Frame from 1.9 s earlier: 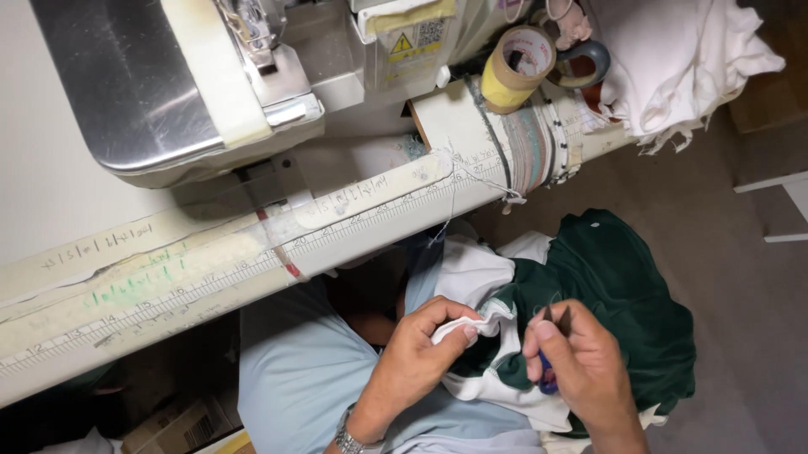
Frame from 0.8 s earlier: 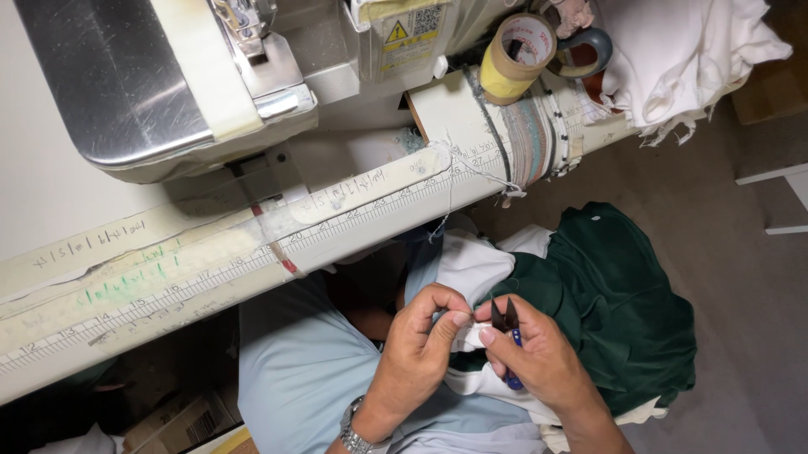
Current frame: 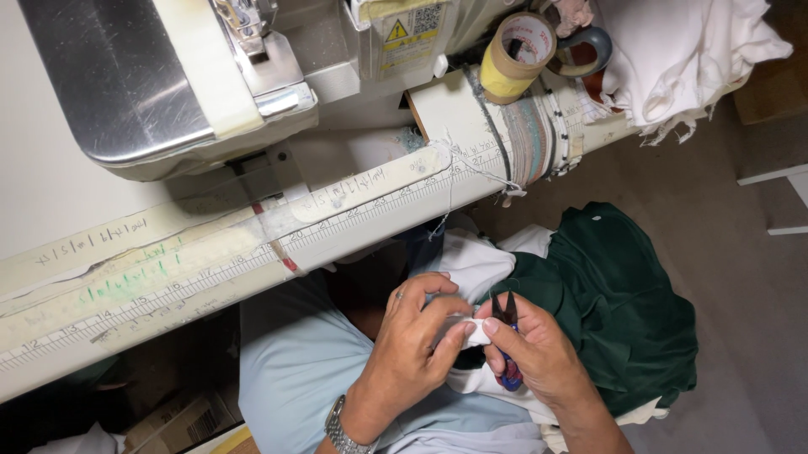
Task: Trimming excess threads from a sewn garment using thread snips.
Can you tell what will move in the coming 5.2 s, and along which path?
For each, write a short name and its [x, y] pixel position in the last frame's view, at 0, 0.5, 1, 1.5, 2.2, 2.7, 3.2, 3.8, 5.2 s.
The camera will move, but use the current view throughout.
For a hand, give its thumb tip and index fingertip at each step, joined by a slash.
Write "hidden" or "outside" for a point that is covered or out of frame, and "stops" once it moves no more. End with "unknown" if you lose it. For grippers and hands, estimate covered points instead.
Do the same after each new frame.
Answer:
blue-handled thread snips: [508, 333] [510, 331] [505, 333] [498, 334] [498, 330] [513, 325] [520, 326] [590, 307] [551, 307]
green garment with white trim: [502, 328] [505, 329] [504, 330] [507, 331] [513, 331] [510, 333] [513, 334] [521, 334] [515, 324]
left hand: [467, 325]/[465, 308] [432, 304]/[433, 309] [464, 321]/[466, 316] [460, 340]/[466, 351] [450, 349]/[461, 361] [403, 344]/[419, 343] [462, 344]/[462, 354] [373, 299]/[371, 309] [509, 331]/[505, 305]
right hand: [484, 321]/[479, 320] [476, 334]/[480, 332] [474, 337]/[478, 335] [465, 341]/[476, 340] [472, 340]/[476, 330] [475, 334]/[497, 331] [487, 338]/[482, 322] [550, 312]/[559, 311] [535, 300]/[534, 304]

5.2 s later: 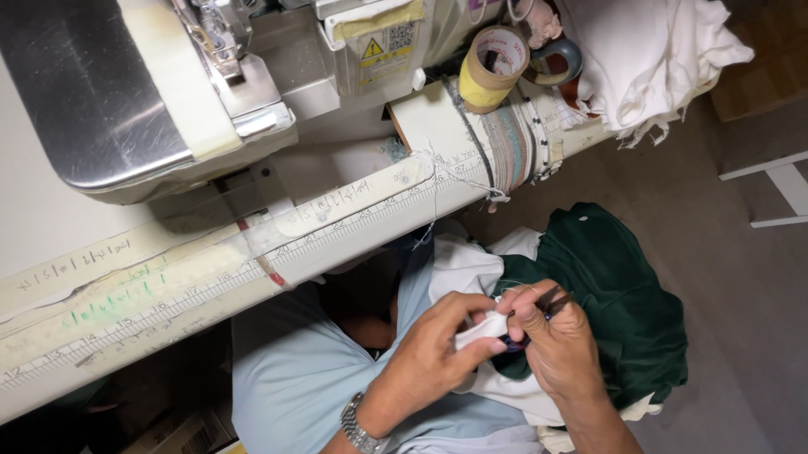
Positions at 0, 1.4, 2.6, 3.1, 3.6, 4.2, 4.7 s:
blue-handled thread snips: [540, 311] [572, 311] [520, 308] [508, 299] [495, 302] [512, 304] [529, 305]
left hand: [498, 338]/[494, 312] [480, 327]/[485, 325] [464, 315]/[468, 317] [456, 308]/[460, 311] [443, 301]/[449, 302] [458, 309]/[461, 318] [471, 324]/[473, 327]
right hand: [524, 305]/[524, 309] [570, 291]/[567, 295] [481, 311]/[475, 301] [475, 297]/[470, 293] [469, 296]/[469, 299] [473, 311]/[474, 314] [492, 309]/[490, 312]

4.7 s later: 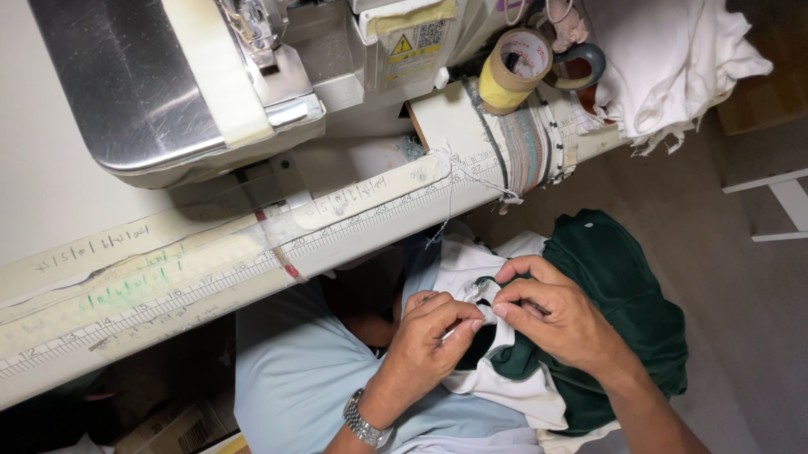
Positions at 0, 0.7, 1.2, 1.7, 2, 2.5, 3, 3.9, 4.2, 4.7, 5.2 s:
blue-handled thread snips: [535, 306] [535, 308] [534, 309] [603, 283] [552, 324] [619, 328] [566, 327] [512, 362] [513, 339] stops
green garment with white trim: [508, 338] [505, 338] [504, 336] [510, 331] [507, 326] [531, 315] [514, 320] [508, 312] stops
left hand: [477, 323]/[479, 327] [456, 319]/[455, 324] [449, 314]/[442, 327] [410, 305]/[406, 299] [431, 269]/[429, 259] [474, 344]/[467, 348] [483, 357]/[478, 332] [476, 309]/[483, 317] [475, 315]/[483, 326] stops
right hand: [499, 309]/[496, 313] [504, 314]/[505, 321] [512, 300]/[514, 308] [581, 264]/[576, 269] [526, 317]/[524, 305] [585, 312]/[575, 296] [528, 327]/[518, 330] [507, 345]/[494, 341] [500, 339]/[488, 336] stops

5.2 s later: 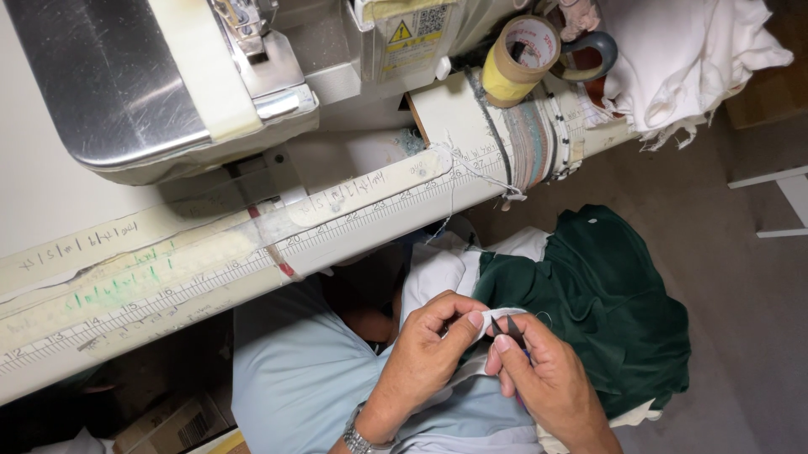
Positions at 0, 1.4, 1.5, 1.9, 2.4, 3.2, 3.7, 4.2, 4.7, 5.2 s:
blue-handled thread snips: [516, 339] [516, 344] [514, 342] [514, 341] [513, 344] [514, 341] [498, 326] [561, 319] [537, 335] [515, 339]
right hand: [500, 340]/[490, 338] [494, 341]/[496, 339] [494, 340]/[495, 336] [496, 338]/[498, 347] [494, 341]/[488, 337] [494, 338]/[497, 344] [491, 333]/[500, 350] [527, 315]/[526, 300] [530, 327]/[512, 319] [497, 335]/[486, 337]

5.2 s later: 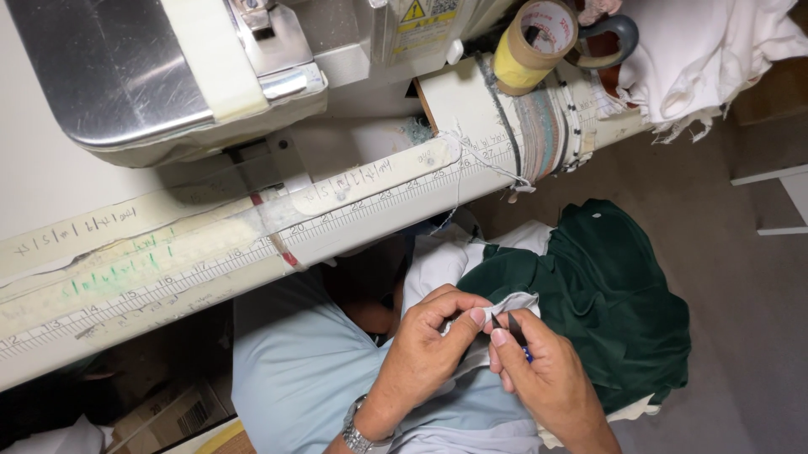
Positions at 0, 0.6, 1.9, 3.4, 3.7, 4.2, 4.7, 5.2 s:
blue-handled thread snips: [518, 338] [517, 338] [511, 349] [534, 336] [527, 328] [531, 322] [519, 334] [533, 313]
left hand: [482, 312]/[493, 312] [483, 312]/[494, 313] [476, 320]/[491, 315] [487, 363]/[482, 372] [474, 357]/[474, 365] [489, 393]/[452, 391] [469, 407]/[468, 415] [448, 390]/[438, 420]
right hand: [499, 334]/[487, 336] [496, 333]/[487, 339] [487, 342]/[491, 354] [504, 340]/[508, 340] [507, 338]/[508, 336] [493, 353]/[516, 332] [487, 372]/[508, 346] [496, 345]/[506, 333]

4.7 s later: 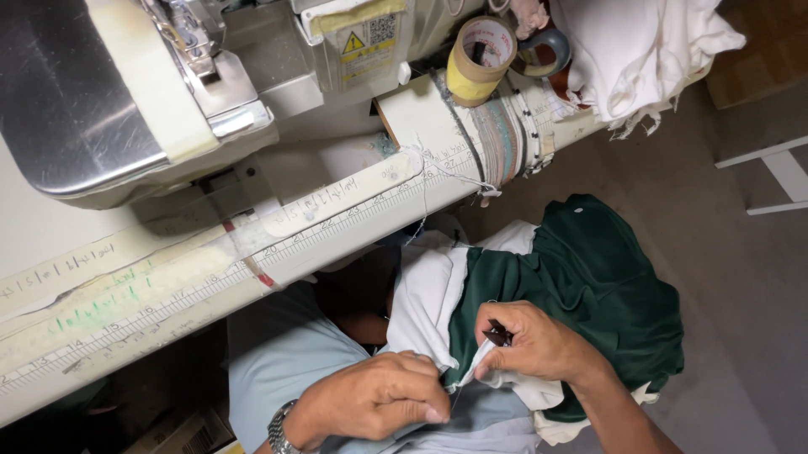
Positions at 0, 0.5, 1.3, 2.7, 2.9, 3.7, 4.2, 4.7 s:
blue-handled thread snips: [500, 334] [513, 313] [517, 333] [577, 320] [597, 309] [531, 325] [498, 357] [496, 356]
left hand: [442, 411]/[445, 418] [421, 395]/[417, 426] [479, 366]/[464, 304] [425, 331]/[421, 344] [424, 327]/[425, 317] [448, 316]/[456, 318] [449, 312]/[464, 317] [449, 311]/[462, 325]
right hand: [471, 375]/[491, 347] [479, 347]/[488, 335] [492, 307]/[487, 308] [586, 276]/[598, 302] [629, 249]/[607, 268] [524, 304]/[507, 276] [478, 349]/[465, 338] [478, 349]/[464, 340]

